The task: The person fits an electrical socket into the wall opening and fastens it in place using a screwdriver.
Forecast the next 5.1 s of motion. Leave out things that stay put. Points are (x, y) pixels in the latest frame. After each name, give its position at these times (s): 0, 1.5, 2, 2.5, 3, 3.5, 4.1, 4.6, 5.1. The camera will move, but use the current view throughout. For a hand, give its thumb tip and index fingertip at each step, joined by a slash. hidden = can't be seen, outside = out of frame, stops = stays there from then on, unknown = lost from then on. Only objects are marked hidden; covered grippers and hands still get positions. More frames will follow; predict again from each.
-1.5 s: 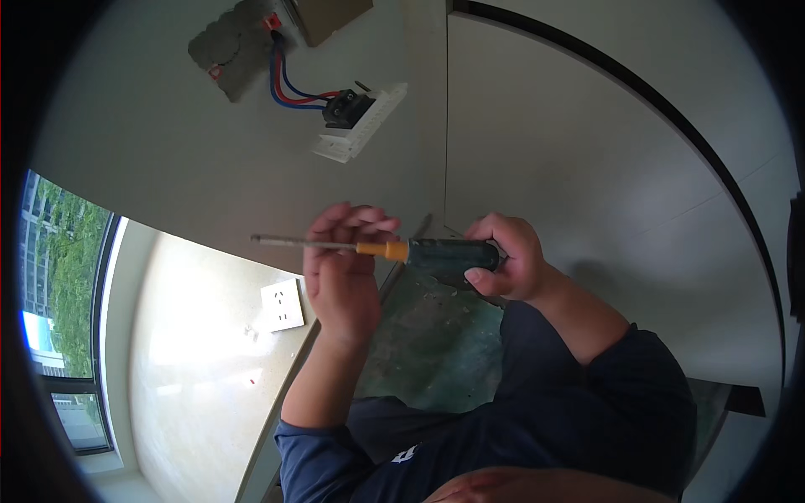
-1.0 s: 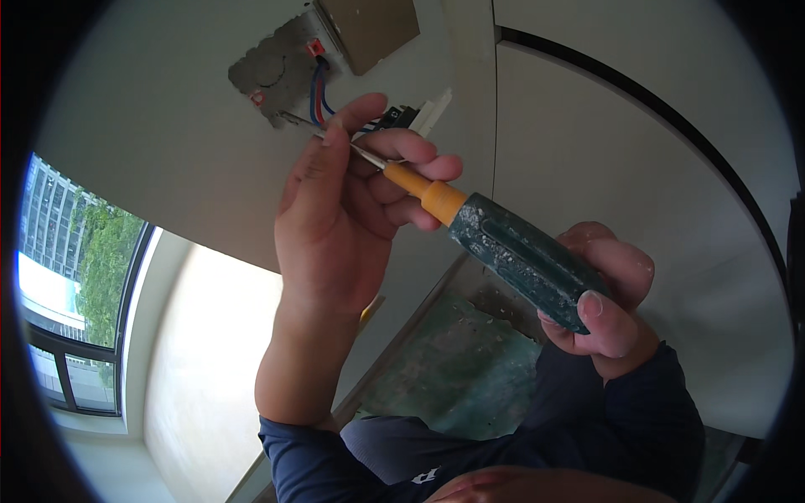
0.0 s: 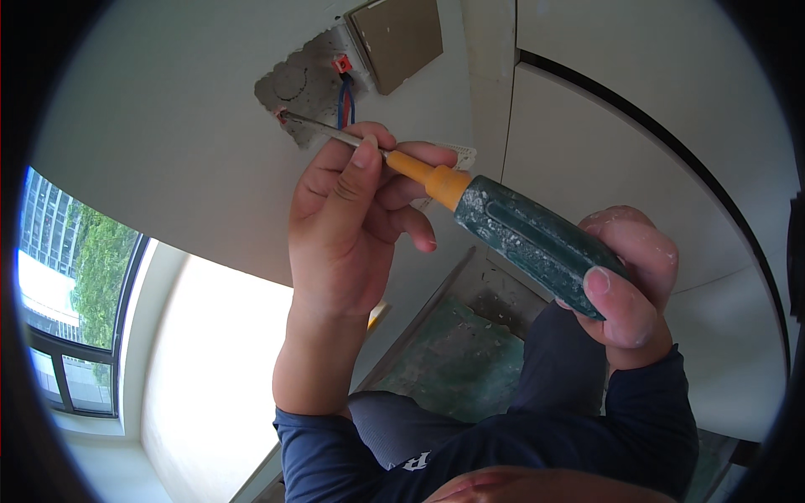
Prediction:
green and orange screwdriver: (455, 190) (463, 276) (431, 356) (438, 352) (474, 344) (350, 425) (501, 445) (527, 500) outside
left hand: (340, 144)/(383, 145) (401, 234)/(427, 225) (311, 305)/(289, 299) (316, 265)/(300, 247) (390, 305)/(386, 278) outside unknown
right hand: (545, 287)/(573, 273) (503, 338)/(529, 291) (469, 372)/(464, 350) (473, 358)/(471, 341) (491, 349)/(491, 335) (375, 441)/(389, 423) (546, 460)/(556, 425) outside/(590, 490) unknown

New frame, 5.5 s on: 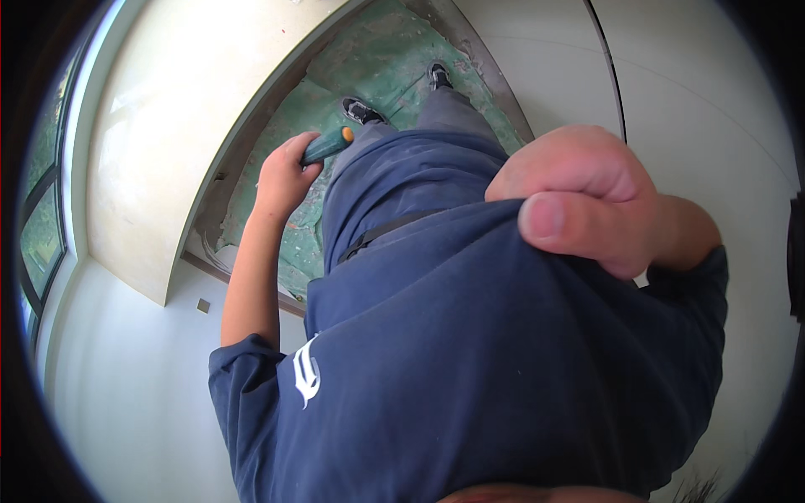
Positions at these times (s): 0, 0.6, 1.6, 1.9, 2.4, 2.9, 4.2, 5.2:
green and orange screwdriver: (317, 150) (285, 171) (340, 151) (299, 167) (290, 175) (282, 183) (274, 157) (354, 160)
left hand: (315, 162)/(318, 139) (295, 180)/(291, 169) (343, 170)/(350, 155) (305, 181)/(302, 177) (305, 150)/(303, 143) (287, 199)/(285, 197) (281, 170)/(279, 166) (373, 184)/(366, 187)
right hand: (514, 239)/(554, 243) (554, 419)/(550, 399) (483, 171)/(489, 158) (485, 144)/(488, 134) (435, 224)/(439, 203) (332, 387)/(305, 368) (479, 168)/(481, 147) (505, 156)/(505, 158)

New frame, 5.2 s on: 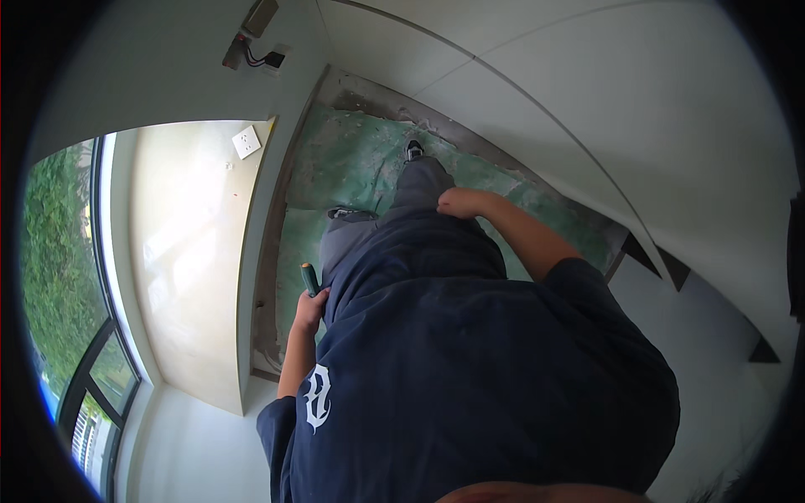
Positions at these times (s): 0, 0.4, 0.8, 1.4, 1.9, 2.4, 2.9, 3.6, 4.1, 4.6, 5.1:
green and orange screwdriver: (311, 283) (354, 232) (331, 157) (323, 162) (328, 142) (353, 163) (389, 157) (388, 158) (389, 159) (374, 147) (358, 113)
left hand: (332, 296)/(330, 299) (358, 239)/(349, 240) (331, 165)/(325, 160) (307, 196)/(302, 193) (297, 177)/(295, 175) (321, 153)/(319, 151) (339, 87)/(332, 87) (338, 89)/(334, 90) (339, 87)/(334, 89) (338, 89)/(338, 93) (340, 113)/(336, 111)
right hand: (436, 219)/(443, 218) (411, 176)/(412, 172) (338, 160)/(333, 154) (332, 156)/(329, 150) (338, 144)/(333, 135) (362, 168)/(353, 159) (389, 162)/(385, 151) (388, 163)/(383, 153) (388, 163)/(383, 153) (370, 151)/(367, 138) (338, 107)/(339, 108)

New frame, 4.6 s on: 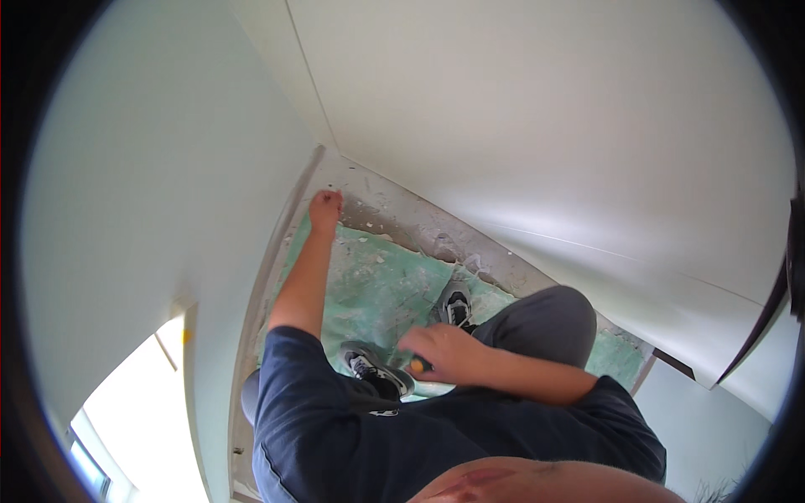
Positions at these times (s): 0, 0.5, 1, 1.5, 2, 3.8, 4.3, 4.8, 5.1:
green and orange screwdriver: (418, 365) (388, 301) (375, 269) (365, 264) (351, 257) hidden hidden hidden hidden
small metal screw: hidden (338, 283) (333, 270) (328, 258) (314, 188) hidden hidden hidden hidden
left hand: (339, 191)/(338, 197) (343, 289)/(334, 287) (342, 287)/(333, 290) (332, 263)/(322, 263) (159, 292)/(96, 330) unknown
right hand: (409, 371)/(403, 346) (341, 285)/(343, 282) (349, 279)/(351, 277) (335, 258)/(333, 258) (316, 234)/(318, 234) unknown

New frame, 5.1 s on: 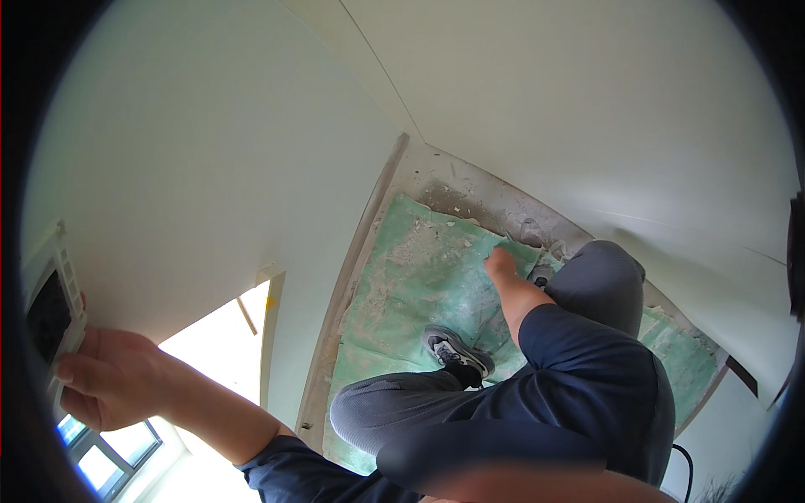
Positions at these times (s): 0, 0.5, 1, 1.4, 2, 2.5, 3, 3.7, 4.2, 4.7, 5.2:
green and orange screwdriver: hidden (383, 186) (71, 220) (71, 211) hidden hidden hidden hidden hidden hidden hidden
white-framed wired socket with black center: (53, 314) (113, 204) (114, 167) (109, 168) (75, 150) (88, 128) (71, 130) (78, 120) (73, 131) (75, 155) (111, 166)
left hand: (66, 345)/(73, 346) (88, 281)/(84, 259) (87, 257)/(80, 237) (90, 262)/(88, 255) (64, 256)/(65, 256) (51, 241)/(41, 239) unknown
right hand: (485, 259)/(489, 256) (353, 192)/(364, 191) (51, 248)/(46, 231) (49, 230)/(42, 220) unknown

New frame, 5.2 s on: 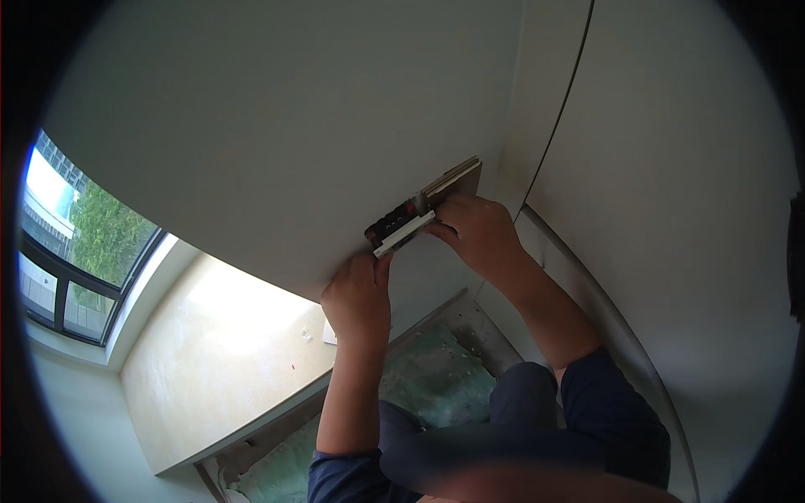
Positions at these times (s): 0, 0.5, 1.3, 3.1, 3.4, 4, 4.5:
white-framed wired socket with black center: (404, 233) (411, 239) (415, 243) (410, 240) (409, 235) (404, 223) (407, 211)
left hand: (385, 255)/(370, 268) (393, 255)/(375, 273) (396, 262)/(378, 274) (391, 262)/(374, 266) (392, 259)/(373, 271) (382, 248)/(370, 255) (389, 235)/(378, 246)
right hand: (429, 229)/(444, 223) (436, 229)/(446, 225) (437, 233)/(448, 224) (433, 232)/(442, 216) (431, 229)/(448, 219) (429, 218)/(445, 211) (429, 212)/(447, 203)

